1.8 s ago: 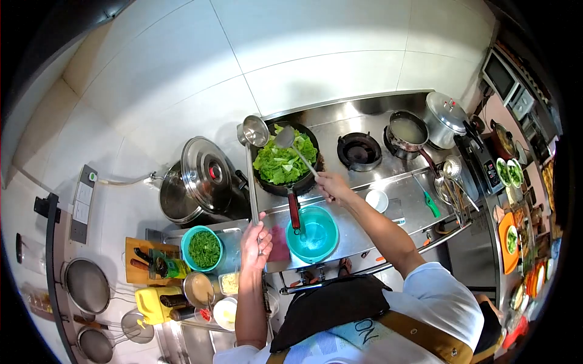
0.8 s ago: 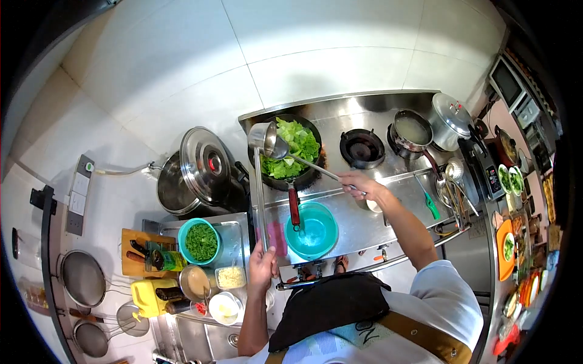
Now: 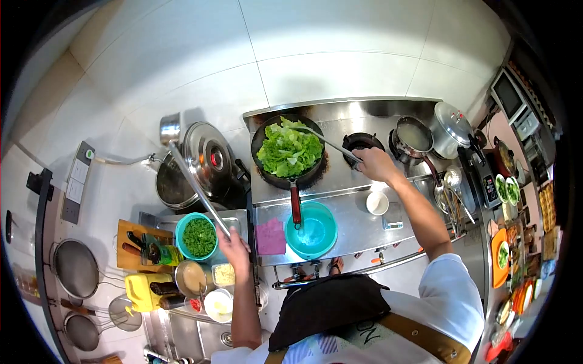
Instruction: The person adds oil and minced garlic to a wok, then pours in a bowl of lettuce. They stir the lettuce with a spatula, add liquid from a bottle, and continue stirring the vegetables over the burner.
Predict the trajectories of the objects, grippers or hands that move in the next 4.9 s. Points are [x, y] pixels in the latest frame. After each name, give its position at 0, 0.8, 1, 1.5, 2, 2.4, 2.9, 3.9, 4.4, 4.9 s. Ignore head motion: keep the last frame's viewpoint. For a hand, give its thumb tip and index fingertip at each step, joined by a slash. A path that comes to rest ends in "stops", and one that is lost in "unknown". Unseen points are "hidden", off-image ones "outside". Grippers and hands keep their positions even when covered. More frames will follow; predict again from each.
long steel ladle: [189, 177] [207, 205] [213, 212] stops
long metal spatula: [326, 141] [306, 125] [287, 135] [319, 168] [324, 164] [298, 141] [314, 165] [303, 148] [302, 151] [303, 164]
pile of lettuce leaves: [289, 149] [280, 150] [283, 155] [287, 153] [283, 157] [284, 151] [282, 150] [278, 154] [282, 150] [284, 149]
left hand: [233, 228]/[223, 220] [244, 243]/[231, 240] [249, 237]/[237, 231] [306, 199]/[303, 204] [299, 206]/[295, 211] [299, 209]/[296, 209] stops
right hand: [363, 164]/[356, 155] [324, 128]/[328, 130] [308, 138]/[308, 138] [346, 182]/[342, 177] [361, 171]/[357, 170] [322, 156]/[316, 151] [344, 179]/[333, 171] [330, 160]/[321, 151] [331, 168]/[327, 162] [331, 177]/[327, 173]

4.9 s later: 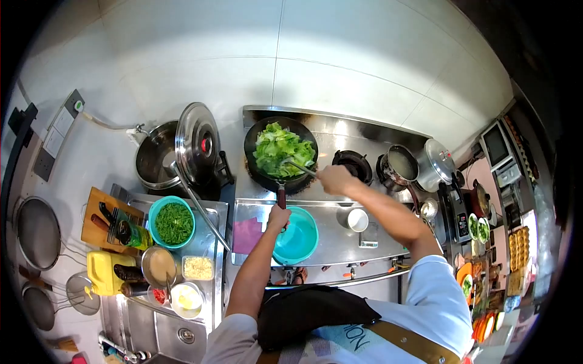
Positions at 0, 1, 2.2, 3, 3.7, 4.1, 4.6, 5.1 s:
long metal spatula: [303, 168] [310, 153] [292, 160] [325, 170] [476, 266] [496, 274] [490, 255] [494, 256]
left hand: [289, 212]/[286, 211] [289, 212]/[285, 211] [284, 212]/[281, 212] [284, 212]/[277, 212] [385, 303]/[384, 296] [427, 289]/[425, 285] [441, 269]/[438, 265] [440, 276]/[437, 272]
right hand: [328, 186]/[325, 181] [328, 165]/[326, 165] [317, 185]/[312, 174] [341, 209]/[343, 198] [463, 297]/[462, 289] [489, 283]/[489, 280] [487, 264]/[485, 264] [490, 266]/[488, 265]

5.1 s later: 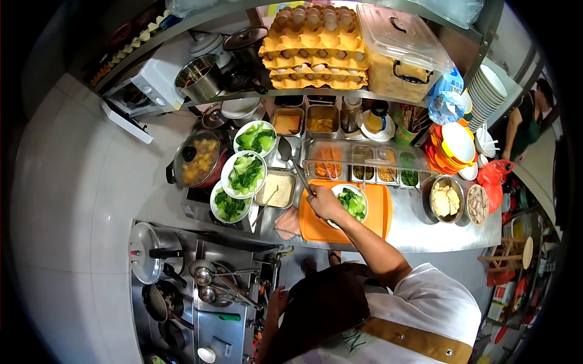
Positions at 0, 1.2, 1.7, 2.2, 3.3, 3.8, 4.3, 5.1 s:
long metal spatula: [297, 168] [199, 324] outside outside outside outside outside outside
left hand: [287, 293]/[283, 287] outside/[287, 361] outside outside outside stops
right hand: [310, 197]/[309, 194] [250, 344]/[236, 330] outside outside outside outside outside outside

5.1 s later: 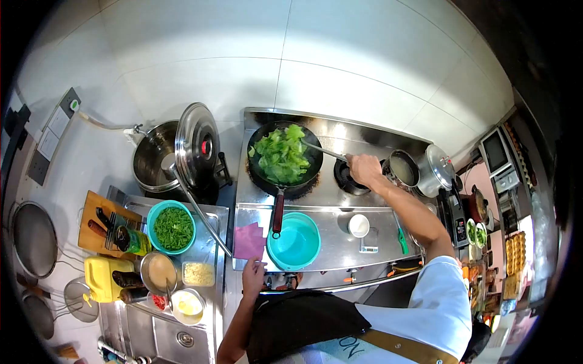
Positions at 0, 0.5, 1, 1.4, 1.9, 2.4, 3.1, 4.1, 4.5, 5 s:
long metal spatula: [323, 150] [324, 137] [318, 168] [324, 175] [316, 170] [323, 172] [322, 169] [329, 154] [303, 139] [326, 181]
pile of lettuce leaves: [281, 156] [280, 156] [291, 164] [288, 139] [281, 149] [283, 155] [283, 156] [279, 149] [278, 151] [296, 164]
left hand: [263, 266]/[260, 258] [260, 260]/[259, 253] [289, 210]/[286, 212] [292, 215]/[290, 221] [289, 203]/[286, 210] [289, 213]/[285, 217] [289, 219]/[286, 219] [287, 219]/[283, 216] [290, 219]/[287, 217] [297, 208]/[293, 212]
right hand: [352, 166]/[351, 164] [345, 137]/[345, 136] [353, 179]/[347, 172] [358, 203]/[353, 196] [347, 189]/[342, 184] [354, 194]/[347, 188] [353, 177]/[342, 175] [353, 155]/[356, 159] [319, 151]/[318, 152] [355, 199]/[352, 195]

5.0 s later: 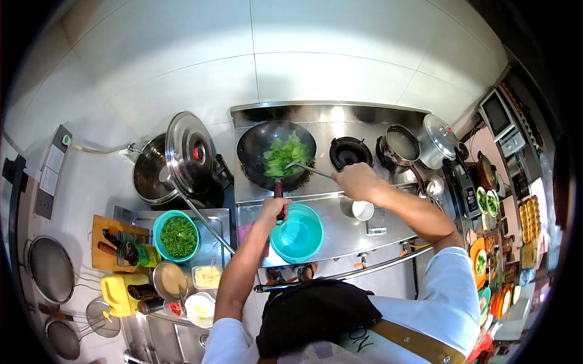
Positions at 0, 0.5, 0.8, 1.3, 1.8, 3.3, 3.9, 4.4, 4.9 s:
long metal spatula: [312, 169] [308, 173] [292, 150] [306, 169] [310, 170] [305, 156] [289, 161] [303, 152] [309, 146]
pile of lettuce leaves: [285, 156] [273, 158] [272, 155] [271, 149] [272, 148] [270, 153] [268, 149] [269, 151] [265, 154]
left hand: [290, 200]/[287, 205] [289, 206]/[286, 210] [287, 210]/[285, 210] [288, 210]/[283, 211] [286, 215]/[281, 215] [276, 253]/[273, 247] [282, 250]/[279, 244] [280, 253]/[277, 246] [277, 254]/[274, 248]
right hand: [346, 184]/[343, 180] [344, 188]/[339, 184] [320, 171]/[317, 167] [332, 185]/[324, 175] [338, 183]/[332, 175] [329, 166]/[327, 168] [310, 171]/[311, 170] [325, 150]/[329, 153] [328, 140]/[335, 143]

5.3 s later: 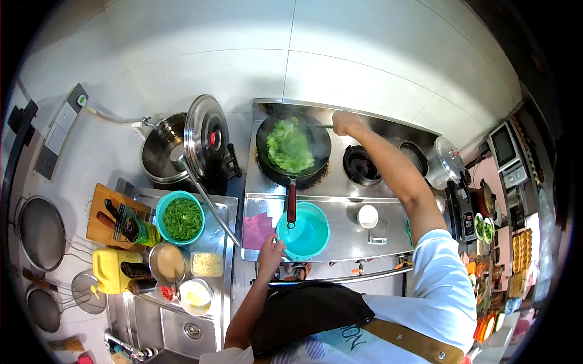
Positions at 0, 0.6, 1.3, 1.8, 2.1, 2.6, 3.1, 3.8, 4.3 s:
long metal spatula: [322, 126] [344, 166] [341, 166] [317, 167] [336, 142] [308, 160] [334, 167] [343, 161] [336, 163]
pile of lettuce leaves: [290, 146] [299, 155] [301, 148] [294, 153] [291, 151] [286, 153] [298, 154] [310, 145] [311, 144]
empty teal plastic bowl: [302, 230] [302, 230] [302, 230] [302, 230] [303, 231] [305, 230] [303, 234] [280, 267] [284, 275]
left hand: [281, 242]/[278, 237] [306, 198]/[302, 205] [301, 203]/[297, 204] [275, 206]/[274, 209] [283, 241]/[277, 239] [295, 247]/[286, 240] [288, 254]/[286, 250] [277, 290]/[274, 287] [282, 297]/[279, 295]
right hand: [340, 128]/[341, 125] [378, 176]/[377, 177] [369, 184]/[367, 181] [338, 195]/[338, 190] [349, 157]/[350, 159] [342, 175]/[329, 165] [365, 173]/[362, 173] [366, 176]/[361, 171] [360, 178]/[353, 174]

